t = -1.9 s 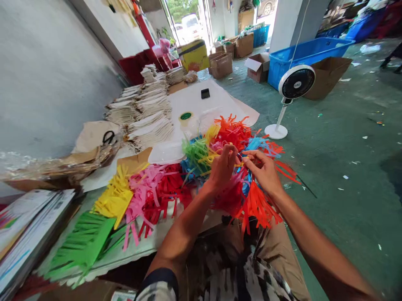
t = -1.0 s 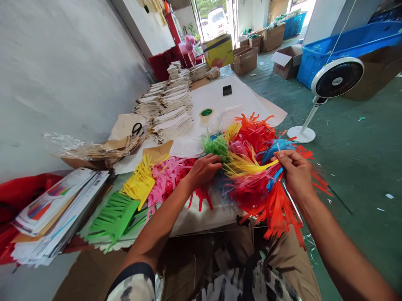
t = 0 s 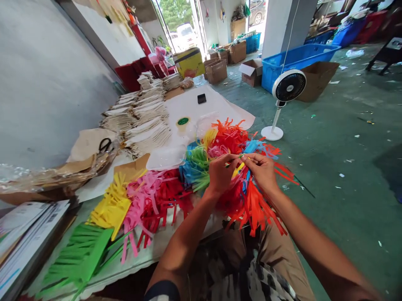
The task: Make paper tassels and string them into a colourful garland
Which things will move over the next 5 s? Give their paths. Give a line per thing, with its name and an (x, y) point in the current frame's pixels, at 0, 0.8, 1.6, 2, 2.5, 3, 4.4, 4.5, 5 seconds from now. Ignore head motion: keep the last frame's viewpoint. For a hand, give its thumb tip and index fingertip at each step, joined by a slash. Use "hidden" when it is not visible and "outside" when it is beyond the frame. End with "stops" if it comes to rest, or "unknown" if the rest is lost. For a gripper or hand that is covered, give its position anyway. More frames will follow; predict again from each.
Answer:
multicoloured tassel garland on white string: (248, 192) (246, 195) (246, 194) (246, 194) (246, 194) (249, 196) (257, 207) (256, 206) (249, 207)
light green paper tassel: (204, 178) (233, 160) (235, 154) (239, 157) (240, 164) hidden (233, 200) (232, 200) (216, 190)
left hand: (239, 159)/(241, 159) (232, 162)/(234, 160) (232, 157)/(231, 149) (234, 160)/(236, 154) (236, 159)/(236, 160) (245, 165)/(240, 155) (252, 168)/(252, 170) (253, 166)/(252, 166) (254, 164)/(249, 163)
right hand: (241, 157)/(239, 158) (239, 161)/(237, 164) (240, 161)/(240, 168) (239, 162)/(241, 169) (240, 165)/(239, 168) (241, 162)/(240, 163) (255, 163)/(255, 167) stops

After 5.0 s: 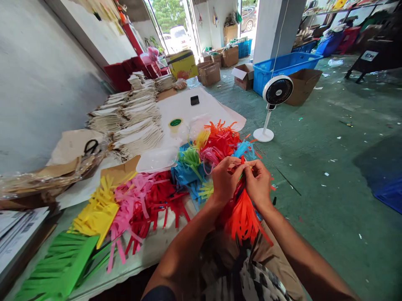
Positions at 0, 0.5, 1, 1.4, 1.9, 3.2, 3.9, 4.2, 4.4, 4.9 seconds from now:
light green paper tassel: (207, 191) (206, 192) (206, 193) (207, 193) (206, 194) (221, 188) (218, 192) (218, 193) stops
left hand: (244, 165)/(240, 164) (242, 161)/(238, 165) (243, 165)/(238, 166) (244, 164)/(238, 165) (243, 165)/(237, 166) (237, 164)/(231, 162) (235, 165)/(234, 163) (235, 166)/(237, 163) (239, 165)/(238, 161) (239, 166)/(238, 162)

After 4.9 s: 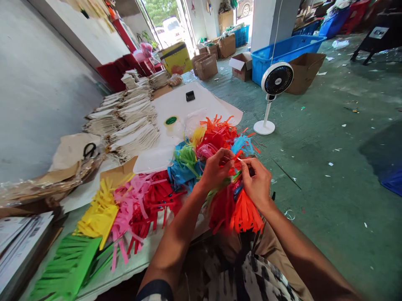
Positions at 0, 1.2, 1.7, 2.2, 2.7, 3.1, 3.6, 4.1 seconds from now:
multicoloured tassel garland on white string: (236, 204) (239, 205) (239, 206) (240, 205) (240, 203) (243, 201) stops
light green paper tassel: (212, 194) hidden hidden hidden hidden hidden hidden (214, 206)
orange paper tassel: (233, 165) (235, 163) (236, 165) (235, 167) (233, 170) (236, 176) (240, 184) (226, 184)
light blue paper tassel: (242, 145) (242, 145) (242, 145) (242, 145) (242, 145) (242, 145) (242, 145) (236, 153)
left hand: (235, 162)/(234, 159) (236, 165)/(235, 158) (236, 164)/(235, 164) (234, 162)/(232, 163) (230, 152)/(229, 154) (240, 159)/(238, 155) (242, 178)/(242, 178) (221, 165)/(221, 167)
right hand: (243, 162)/(239, 166) (239, 165)/(235, 167) (239, 164)/(237, 165) (239, 164)/(237, 166) (238, 164)/(239, 159) (243, 158)/(242, 160) (253, 156)/(252, 160) (252, 157)/(252, 161)

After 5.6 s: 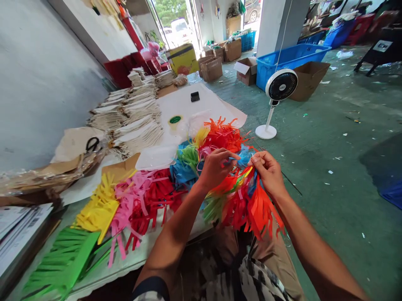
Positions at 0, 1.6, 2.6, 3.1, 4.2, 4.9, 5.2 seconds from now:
multicoloured tassel garland on white string: (248, 201) hidden (240, 206) stops
light blue paper tassel: (245, 156) (228, 169) (242, 165) (248, 166) (247, 162) (254, 160) (254, 159)
left hand: (235, 161)/(241, 160) (234, 157)/(231, 159) (232, 157)/(227, 157) (231, 159)/(227, 159) (233, 163)/(230, 163) (241, 166)/(232, 161) (240, 167)/(240, 162)

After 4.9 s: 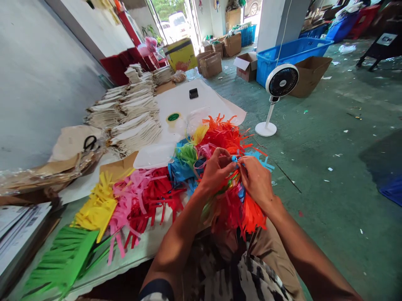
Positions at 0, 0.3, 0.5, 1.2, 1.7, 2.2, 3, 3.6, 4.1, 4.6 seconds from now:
multicoloured tassel garland on white string: (241, 203) (240, 203) (242, 204) (243, 202) (252, 203) (252, 199) (245, 195) (237, 200) (236, 205) (234, 208)
light green paper tassel: hidden hidden hidden hidden (234, 218) (232, 217) (231, 219) (226, 224) hidden hidden
orange paper tassel: hidden hidden hidden hidden hidden (239, 195) (226, 195) (217, 203) hidden hidden
light blue paper tassel: (252, 158) (252, 157) (252, 156) (250, 161) (248, 166) (247, 177) (227, 180) (222, 183) (227, 181) (224, 188)
left hand: (240, 164)/(230, 159) (239, 165)/(239, 160) (241, 166)/(242, 160) (240, 157)/(239, 157) (255, 173)/(256, 169) (243, 173)/(238, 188) (230, 146)/(233, 148) (234, 148)/(234, 149) (221, 141)/(222, 142) unknown
right hand: (239, 166)/(236, 165) (243, 166)/(239, 165) (245, 166)/(241, 164) (241, 163)/(240, 160) (258, 156)/(255, 157) (263, 151)/(264, 155) (247, 151)/(245, 154) (232, 156)/(233, 159) (233, 155)/(232, 159) (234, 157)/(233, 162)

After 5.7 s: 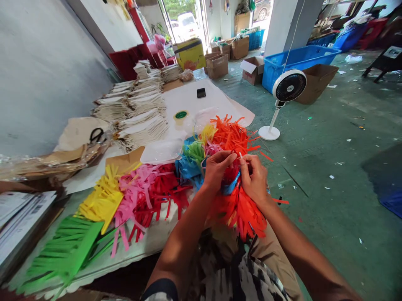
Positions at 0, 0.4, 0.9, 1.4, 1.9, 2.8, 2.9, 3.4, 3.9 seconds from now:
multicoloured tassel garland on white string: (240, 206) (240, 206) (241, 206) (243, 206) (247, 203) (247, 199) (248, 198) (250, 196) (251, 196)
light green paper tassel: hidden hidden hidden hidden hidden (225, 226) (225, 225) (227, 216) (227, 212)
orange paper tassel: hidden hidden hidden hidden hidden (228, 204) (228, 203) (231, 196) (231, 193)
light blue paper tassel: (231, 185) (231, 184) (230, 184) (230, 183) (231, 184) (231, 186) (231, 185) (235, 181) (236, 177)
red paper tassel: (231, 171) (232, 170) (231, 170) (232, 170) (227, 193) hidden hidden hidden hidden
pink paper tassel: (213, 149) (213, 149) (213, 149) (213, 149) (213, 149) (213, 152) (212, 151) (203, 144) (212, 138)
left hand: (238, 155)/(235, 157) (240, 157)/(236, 157) (235, 158)/(235, 155) (238, 155)/(233, 158) (246, 151)/(245, 154) (219, 169)/(222, 172) (221, 170)/(222, 172) (202, 134)/(205, 129) (216, 124)/(209, 124)
right hand: (242, 161)/(239, 162) (241, 161)/(237, 162) (239, 162)/(234, 161) (241, 161)/(238, 160) (243, 158)/(243, 157) (249, 156)/(251, 159) (249, 156)/(251, 160) (257, 153)/(260, 157) (259, 152)/(261, 156)

